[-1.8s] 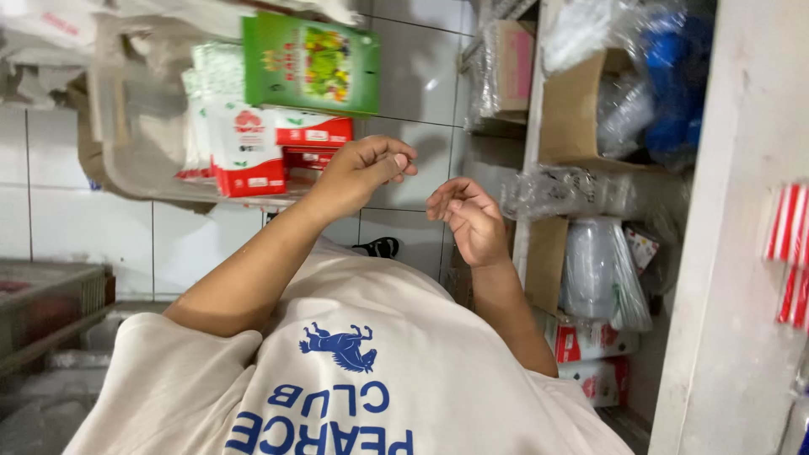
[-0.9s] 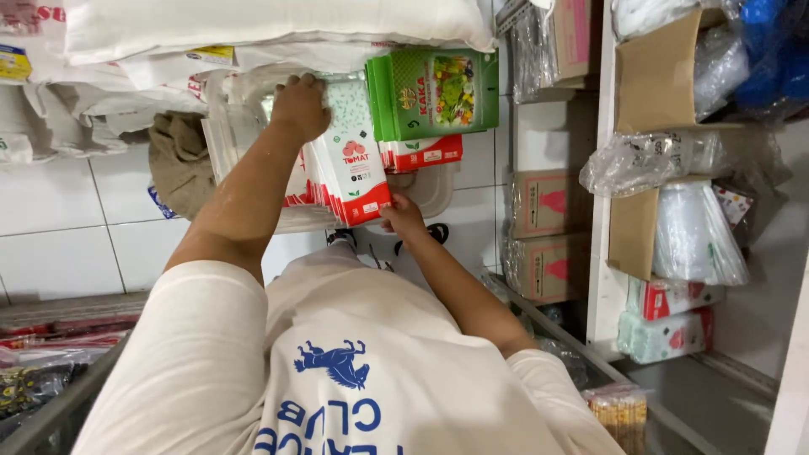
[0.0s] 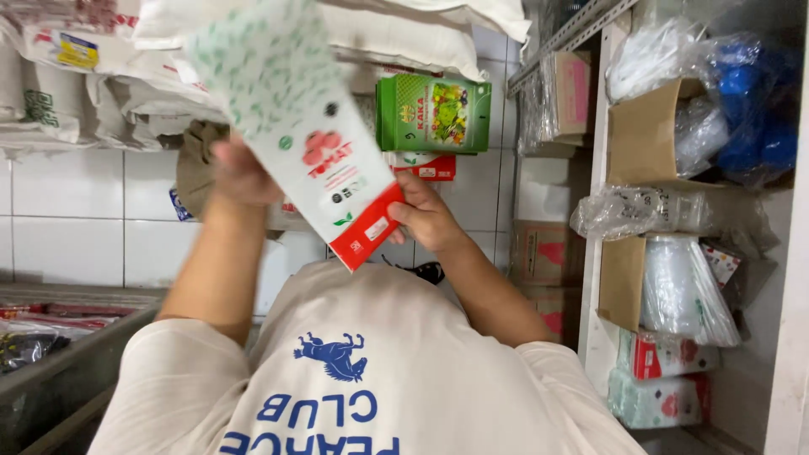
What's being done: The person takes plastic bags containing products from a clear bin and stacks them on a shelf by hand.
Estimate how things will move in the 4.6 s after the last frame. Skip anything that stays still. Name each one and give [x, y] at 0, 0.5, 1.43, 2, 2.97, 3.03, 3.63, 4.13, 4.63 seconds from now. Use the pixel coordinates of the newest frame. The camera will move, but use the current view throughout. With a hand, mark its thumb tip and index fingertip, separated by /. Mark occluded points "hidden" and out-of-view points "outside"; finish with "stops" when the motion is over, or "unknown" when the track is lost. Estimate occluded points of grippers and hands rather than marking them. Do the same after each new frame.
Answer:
white and red Tomat plastic bag pack: [310, 133] [558, 150] [740, 247] outside outside outside outside outside outside
left hand: [219, 153]/[294, 79] [514, 154]/[604, 124] [724, 286]/[730, 238] [784, 363]/outside outside outside outside outside outside
right hand: [393, 209]/[378, 186] [485, 275]/[517, 222] [724, 337]/[777, 266] outside outside outside outside outside outside

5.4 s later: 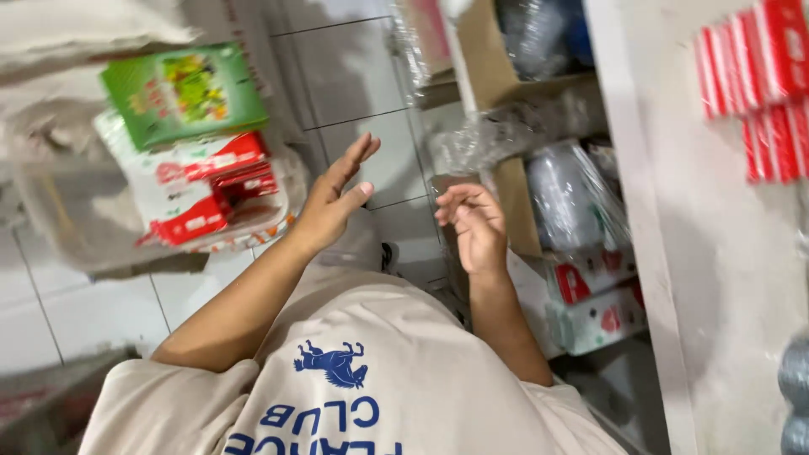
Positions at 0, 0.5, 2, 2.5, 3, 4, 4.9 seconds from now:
white and red Tomat plastic bag pack: [154, 179] [154, 179] outside outside [290, 120] [663, 149] [764, 11]
left hand: [370, 186]/[366, 132] [208, 189]/[218, 174] outside outside/[29, 46] [228, 135]/[310, 98] [563, 290]/[640, 222] outside
right hand: [463, 207]/[455, 189] [303, 224]/[289, 217] [105, 220]/[104, 196] [55, 262]/[36, 185] [223, 189]/[244, 81] [666, 232]/[659, 119] [642, 108]/[673, 90]

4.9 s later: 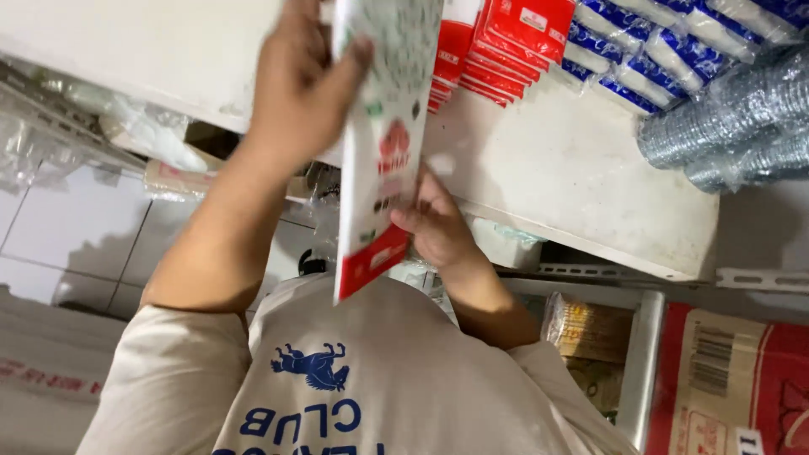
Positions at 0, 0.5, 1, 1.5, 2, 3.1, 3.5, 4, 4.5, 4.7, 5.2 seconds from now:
white and red Tomat plastic bag pack: [386, 133] [421, 37] outside outside stops
right hand: [399, 215]/[399, 160] [408, 134]/[455, 81] [415, 100]/[434, 65] [416, 169]/[415, 146] [471, 215]/[463, 198] [328, 388]/[315, 393] outside outside outside outside outside

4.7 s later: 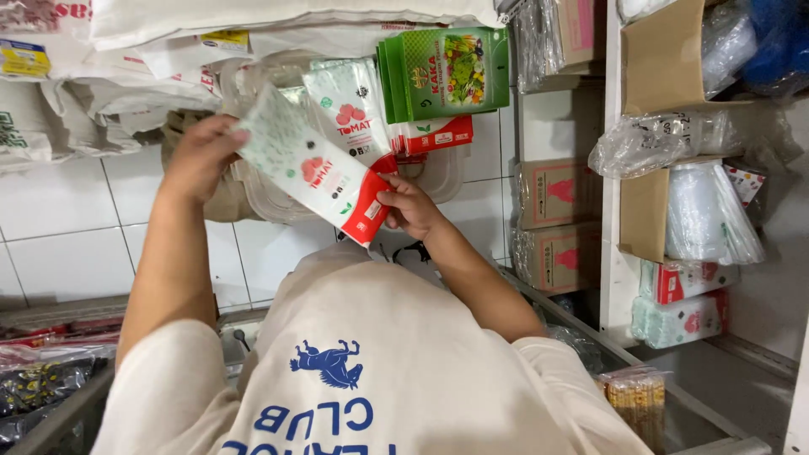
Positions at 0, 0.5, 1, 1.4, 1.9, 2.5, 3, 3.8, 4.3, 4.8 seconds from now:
white and red Tomat plastic bag pack: [313, 167] [339, 94] [595, 148] [671, 198] outside outside outside outside outside outside
left hand: [250, 138]/[254, 129] [243, 117]/[391, 52] [578, 139]/[640, 142] [675, 193]/[695, 207] [781, 378]/outside outside outside outside outside outside
right hand: [380, 194]/[368, 182] [432, 186]/[443, 138] [624, 212]/[701, 155] [780, 213]/outside outside outside outside outside outside outside

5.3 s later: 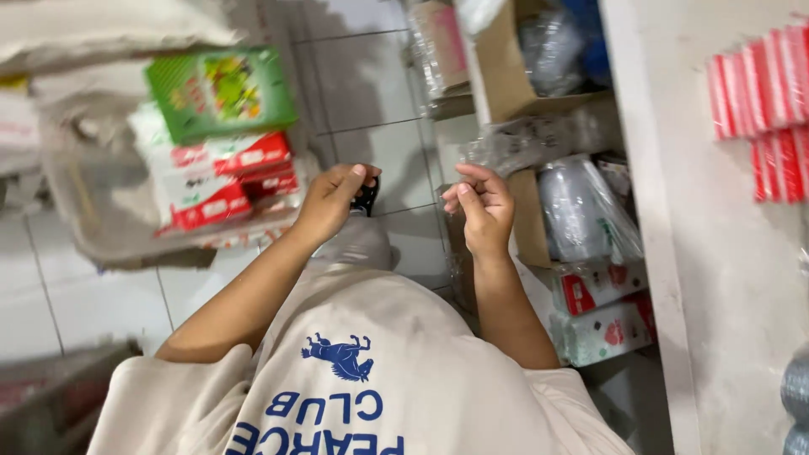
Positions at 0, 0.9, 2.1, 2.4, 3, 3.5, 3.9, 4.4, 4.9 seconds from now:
white and red Tomat plastic bag pack: [187, 183] [187, 183] [91, 190] outside [52, 78] [167, 132] [251, 109] [462, 131] [534, 171]
left hand: [360, 168]/[376, 177] [155, 181]/[150, 176] outside outside outside/[3, 30] [15, 65]/[121, 50] [175, 70]/[260, 64] [482, 252]/[531, 196] [548, 60]/[539, 68]
right hand: [462, 186]/[461, 168] [270, 212]/[271, 210] [162, 218]/[160, 205] [73, 199]/[65, 185] outside [23, 101]/outside [168, 151]/[248, 55] [512, 149]/[438, 91] [556, 187]/[555, 122]

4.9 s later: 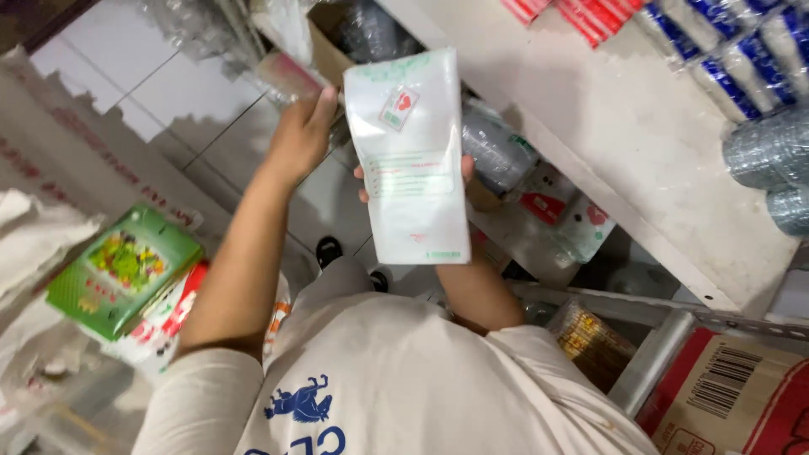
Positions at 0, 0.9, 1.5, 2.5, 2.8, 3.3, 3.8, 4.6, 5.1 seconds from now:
white and red Tomat plastic bag pack: [411, 158] [389, 1] outside outside outside outside hidden hidden hidden
white and red Tomat plastic bag pack: [149, 339] [149, 339] [149, 339] [149, 339] [149, 339] [149, 339] [149, 339] [165, 333] [160, 341]
left hand: [335, 85]/[342, 88] outside outside outside [307, 56]/[321, 58] [240, 234]/[253, 229] [164, 338]/[176, 330] [140, 323]/[107, 308] [117, 344]/[93, 333]
right hand: [407, 177]/[379, 123] [392, 59]/[383, 58] outside [497, 52]/[491, 28] [486, 81]/[474, 59] [389, 178]/[367, 166] [247, 297]/[234, 305] [223, 344]/[236, 333] [218, 347]/[228, 337]

